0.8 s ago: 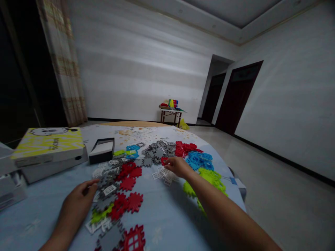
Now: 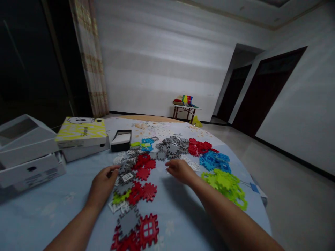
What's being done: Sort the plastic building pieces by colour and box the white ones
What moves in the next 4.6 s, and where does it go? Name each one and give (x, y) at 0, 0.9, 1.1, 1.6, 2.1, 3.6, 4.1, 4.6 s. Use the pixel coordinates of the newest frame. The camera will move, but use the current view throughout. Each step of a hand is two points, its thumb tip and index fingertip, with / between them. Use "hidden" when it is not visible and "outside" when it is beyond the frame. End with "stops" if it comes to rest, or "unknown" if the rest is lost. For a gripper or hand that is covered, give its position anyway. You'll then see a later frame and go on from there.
red toothed square tile: (149, 191) (162, 175) (181, 159) hidden hidden hidden hidden hidden
red toothed cut-out tile: (137, 192) (137, 192) (137, 192) (137, 192) (137, 192) (197, 143) hidden hidden
right hand: (168, 170)/(165, 166) (163, 184)/(162, 170) (181, 164)/(180, 156) (187, 155)/(186, 150) (141, 199)/(139, 186) (196, 148)/(195, 141) (170, 170)/(168, 163) (139, 184)/(133, 179)

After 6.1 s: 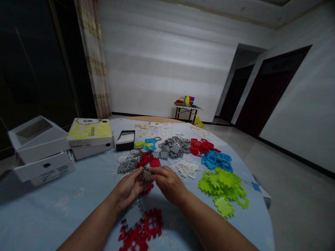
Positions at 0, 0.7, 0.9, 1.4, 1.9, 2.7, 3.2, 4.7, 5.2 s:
grey toothed tile: (148, 174) (162, 185) (165, 191) (177, 147) hidden hidden hidden hidden hidden
white window insert: hidden (158, 207) (158, 207) (158, 207) (158, 207) (176, 174) hidden hidden hidden
white square insert: hidden (148, 203) (148, 203) (148, 203) (148, 203) (148, 203) (148, 203) (177, 172) hidden
left hand: (144, 169)/(148, 170) (143, 166)/(146, 167) (149, 173)/(150, 174) (151, 179)/(151, 182) (146, 175)/(147, 177) (139, 172)/(138, 172) (137, 171)/(137, 172) (137, 180)/(134, 172) (135, 183)/(133, 170)
right hand: (154, 180)/(147, 180) (170, 180)/(164, 180) (175, 187)/(168, 187) (178, 150)/(174, 147) (168, 178)/(164, 174) (174, 175)/(171, 176) (174, 176)/(170, 172) (176, 173)/(172, 170) (167, 185)/(162, 182)

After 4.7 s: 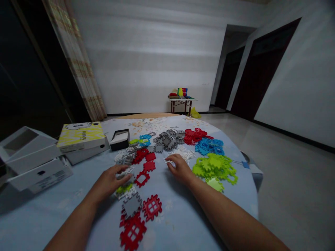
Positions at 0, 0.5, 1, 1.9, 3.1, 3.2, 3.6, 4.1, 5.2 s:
grey toothed tile: (124, 176) (128, 173) (152, 143) hidden hidden hidden hidden hidden hidden
left hand: (131, 175)/(129, 168) (131, 177)/(128, 166) (158, 143)/(152, 141) (151, 153)/(153, 143) (154, 146)/(152, 144) (158, 138)/(155, 138) (155, 139)/(153, 137) (149, 141)/(149, 142) (149, 146)/(153, 144)
right hand: (169, 164)/(165, 161) (162, 175)/(157, 173) (161, 176)/(156, 174) stops

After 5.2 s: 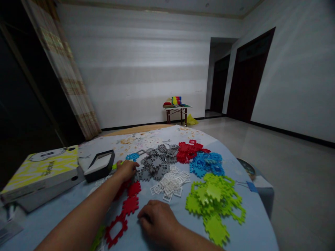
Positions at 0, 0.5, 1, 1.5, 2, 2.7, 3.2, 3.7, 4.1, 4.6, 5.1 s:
grey toothed frame tile: (137, 166) (146, 148) hidden hidden hidden hidden hidden hidden hidden hidden hidden
red toothed square tile: (130, 205) (130, 205) (130, 205) (130, 205) (129, 207) (136, 200) (187, 147) hidden hidden hidden hidden
red toothed square tile: (134, 189) (134, 189) (134, 189) (134, 189) (134, 189) (134, 189) (134, 189) (134, 189) (133, 189) (131, 203) (184, 149)
left hand: (135, 172)/(140, 168) (145, 150)/(142, 147) (133, 169)/(132, 167) (85, 195)/(87, 192) (87, 197)/(91, 193) (88, 195)/(92, 193) (89, 194)/(94, 193) stops
right hand: (144, 221)/(137, 220) (144, 221)/(137, 218) (144, 221)/(138, 219) (144, 222)/(139, 220) (132, 218)/(129, 208) (135, 216)/(133, 191) (187, 150)/(188, 140) (151, 179)/(147, 173) (134, 195)/(134, 188) (133, 213)/(131, 195) (183, 151)/(184, 143)

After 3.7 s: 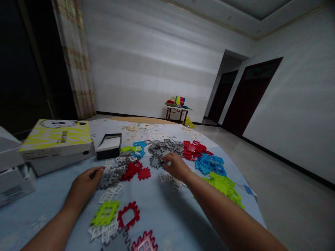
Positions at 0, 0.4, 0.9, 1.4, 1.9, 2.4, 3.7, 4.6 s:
red toothed square tile: (144, 174) (143, 173) (144, 184) (194, 146) hidden hidden hidden hidden
red four-pane window tile: (146, 244) (146, 244) (146, 244) (146, 244) outside hidden (148, 191) hidden
red four-pane window tile: hidden hidden hidden hidden outside (125, 224) (134, 200) (134, 200)
grey solid square tile: (117, 245) (117, 245) (117, 245) (117, 245) outside (122, 206) (135, 183) (135, 183)
right hand: (164, 166)/(161, 160) (145, 178)/(144, 171) (146, 192)/(143, 177) (194, 148)/(195, 140) outside/(119, 232) outside/(120, 204) (153, 199)/(149, 194) unknown

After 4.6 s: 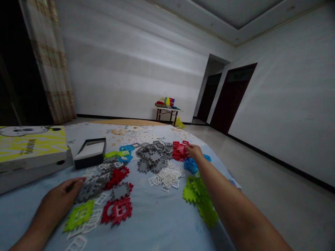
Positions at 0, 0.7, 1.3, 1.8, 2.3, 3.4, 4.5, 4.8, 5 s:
red four-pane window tile: (120, 210) (123, 210) (131, 197) (140, 188) (183, 144) hidden hidden hidden hidden
red open frame tile: (109, 212) (109, 212) (109, 212) (109, 212) (109, 212) (109, 212) (110, 216) (111, 214) (122, 194)

